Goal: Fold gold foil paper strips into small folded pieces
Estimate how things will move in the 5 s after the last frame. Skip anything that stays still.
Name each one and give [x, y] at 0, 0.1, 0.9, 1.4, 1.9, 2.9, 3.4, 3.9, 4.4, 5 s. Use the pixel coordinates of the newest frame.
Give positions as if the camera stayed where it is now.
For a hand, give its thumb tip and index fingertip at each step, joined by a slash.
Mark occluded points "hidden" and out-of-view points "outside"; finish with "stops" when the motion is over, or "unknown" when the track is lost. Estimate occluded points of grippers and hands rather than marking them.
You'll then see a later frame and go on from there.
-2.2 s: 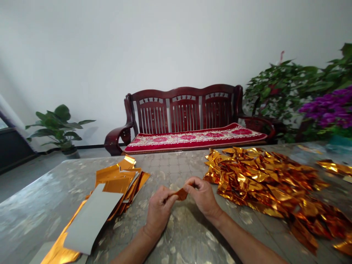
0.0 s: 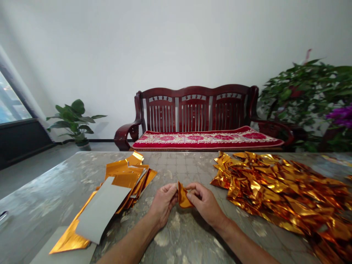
small folded gold foil piece: [184, 197] [184, 197] [182, 194] [181, 187] [183, 187] [184, 188] [183, 186] [183, 186] [181, 187] [184, 188]
left hand: [179, 185]/[180, 190] [180, 185]/[180, 191] [179, 186]/[177, 191] [174, 182]/[171, 184] [176, 184]/[172, 186] [178, 185]/[177, 186] [179, 190]/[179, 186] [180, 191]/[180, 187] [179, 190]/[179, 183] [180, 191]/[183, 189]
right hand: [187, 194]/[185, 192] [187, 194]/[186, 193] [188, 193]/[186, 187] [191, 188]/[191, 181] [197, 184]/[191, 180] [195, 187]/[191, 188] [194, 190]/[190, 187] [193, 190]/[188, 186] stops

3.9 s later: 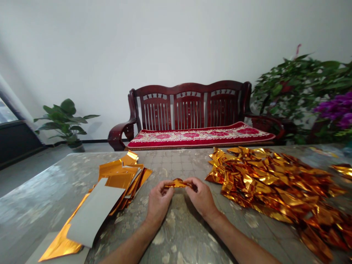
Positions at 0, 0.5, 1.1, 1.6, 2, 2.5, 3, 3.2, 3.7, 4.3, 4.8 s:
small folded gold foil piece: [178, 183] [176, 184] [178, 186] [177, 187] [177, 188] [177, 189] [178, 190] [178, 190] [178, 193] stops
left hand: [174, 189]/[174, 184] [173, 188]/[174, 181] [175, 188]/[177, 186] [173, 186]/[174, 184] [174, 185]/[176, 186] [175, 187]/[176, 189] [178, 188]/[177, 191] [178, 187]/[176, 191] [177, 189]/[176, 196] [178, 190]/[176, 198] [177, 187]/[177, 194]
right hand: [188, 187]/[183, 183] [186, 184]/[182, 184] [186, 185]/[182, 185] [186, 186]/[181, 188] [184, 184]/[181, 187] [182, 186]/[180, 189] [182, 188]/[181, 190] [182, 187]/[181, 191] [181, 189]/[181, 194] [181, 190]/[180, 197] [181, 187]/[182, 195]

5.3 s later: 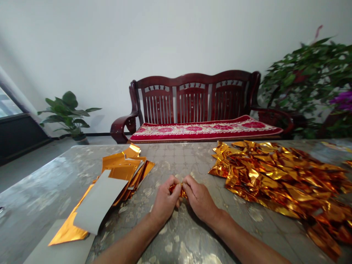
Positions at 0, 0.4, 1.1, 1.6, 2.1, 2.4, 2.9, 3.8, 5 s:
small folded gold foil piece: [180, 190] [180, 182] [179, 185] [179, 184] [182, 188] [176, 181] [179, 182] [178, 180] [180, 185]
left hand: [182, 184]/[180, 190] [181, 180]/[178, 182] [182, 184]/[179, 185] [178, 178]/[181, 181] [177, 183]/[178, 179] [175, 179]/[174, 178] [173, 179]/[177, 181] [176, 179]/[178, 180] [178, 183]/[179, 185]
right hand: [183, 184]/[184, 191] [184, 182]/[182, 182] [185, 185]/[181, 181] [185, 182]/[178, 174] [184, 179]/[180, 175] [184, 181]/[180, 181] [185, 182]/[183, 177] [184, 183]/[183, 186] [184, 181]/[179, 180]

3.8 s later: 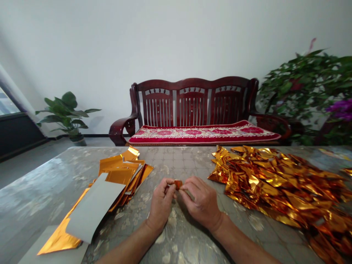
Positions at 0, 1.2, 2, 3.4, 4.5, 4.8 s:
left hand: [175, 184]/[177, 186] [178, 188]/[178, 190] [171, 181]/[172, 184] [167, 175]/[165, 174] [177, 187]/[178, 188] [177, 186]/[178, 188]
right hand: [184, 188]/[182, 191] [183, 186]/[179, 185] [190, 184]/[182, 185] [186, 182]/[183, 184] [183, 186]/[180, 189] [183, 186]/[181, 189]

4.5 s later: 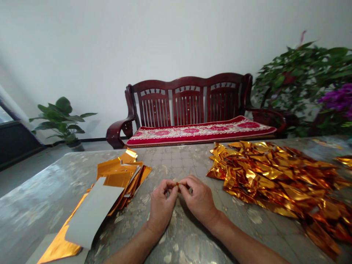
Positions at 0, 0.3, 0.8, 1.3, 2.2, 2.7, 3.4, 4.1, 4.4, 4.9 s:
small folded gold foil piece: [177, 186] [177, 187] [177, 188] [177, 180] [178, 186] [179, 188] [200, 170] [214, 172] hidden hidden
gold foil sheet with grey back: [94, 212] [94, 212] [94, 212] [94, 212] [94, 212] [94, 212] [94, 212] [94, 212] [96, 210] [101, 203]
left hand: [176, 186]/[176, 187] [176, 186]/[177, 187] [174, 186]/[175, 189] [166, 180]/[168, 176] [176, 185]/[178, 186] [177, 184]/[181, 185] [174, 182]/[167, 171] [126, 183]/[129, 182] [92, 203]/[96, 194] [103, 228]/[109, 197]
right hand: [182, 185]/[179, 188] [182, 185]/[180, 188] [183, 188]/[178, 189] [187, 178]/[182, 179] [182, 184]/[178, 183] [181, 184]/[175, 187] [208, 166]/[205, 166] [221, 162]/[211, 159] [190, 188]/[182, 190] [191, 189]/[184, 193]

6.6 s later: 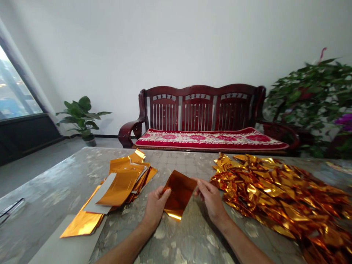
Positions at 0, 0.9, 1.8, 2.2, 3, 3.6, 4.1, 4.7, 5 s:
gold foil sheet with grey back: [179, 194] [179, 193] [181, 191] [180, 190] [178, 194] [182, 184] [179, 185] stops
second gold foil sheet with grey back: hidden [175, 207] [173, 207] [166, 189] [140, 184] [120, 181] stops
left hand: [171, 189]/[170, 197] [171, 190]/[173, 194] [170, 184]/[171, 190] [162, 181]/[164, 184] unknown
right hand: [198, 180]/[192, 178] [192, 189]/[188, 188] [188, 190]/[187, 192] [195, 184]/[196, 188] [192, 204]/[189, 207] [190, 196]/[189, 199] [189, 192]/[190, 197] stops

